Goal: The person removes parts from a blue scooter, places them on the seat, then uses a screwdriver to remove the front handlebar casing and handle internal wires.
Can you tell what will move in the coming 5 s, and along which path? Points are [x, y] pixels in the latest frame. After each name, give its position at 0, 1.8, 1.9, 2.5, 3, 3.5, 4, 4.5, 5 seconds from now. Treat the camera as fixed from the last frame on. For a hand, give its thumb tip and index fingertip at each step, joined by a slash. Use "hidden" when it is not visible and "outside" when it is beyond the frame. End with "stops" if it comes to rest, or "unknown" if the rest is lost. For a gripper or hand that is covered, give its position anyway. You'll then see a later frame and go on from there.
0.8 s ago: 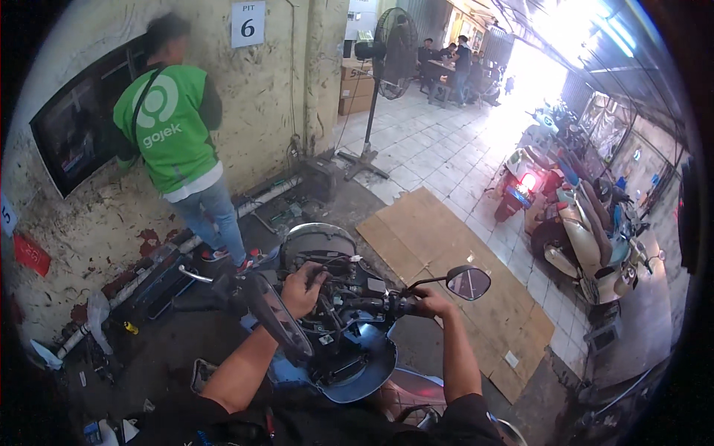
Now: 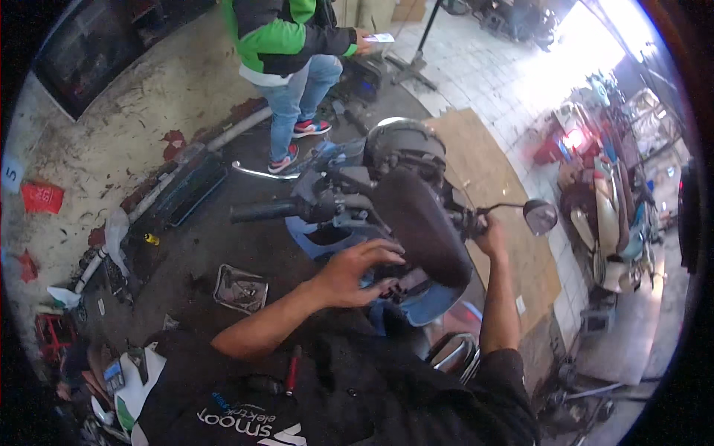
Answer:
left hand: [387, 287]/[393, 265] [192, 346]/[185, 341] [195, 332]/[185, 324] [210, 352]/[205, 348] [209, 265]/[206, 265] [129, 68]/[132, 59] outside [220, 10]/[246, 22] [262, 5]/[278, 12]
right hand: [474, 229]/[482, 212] [410, 268]/[412, 267] [411, 268]/[413, 266] [398, 274]/[405, 271] [364, 327]/[371, 319] [297, 271]/[301, 269] [287, 237]/[294, 246] [286, 156]/[288, 165] outside

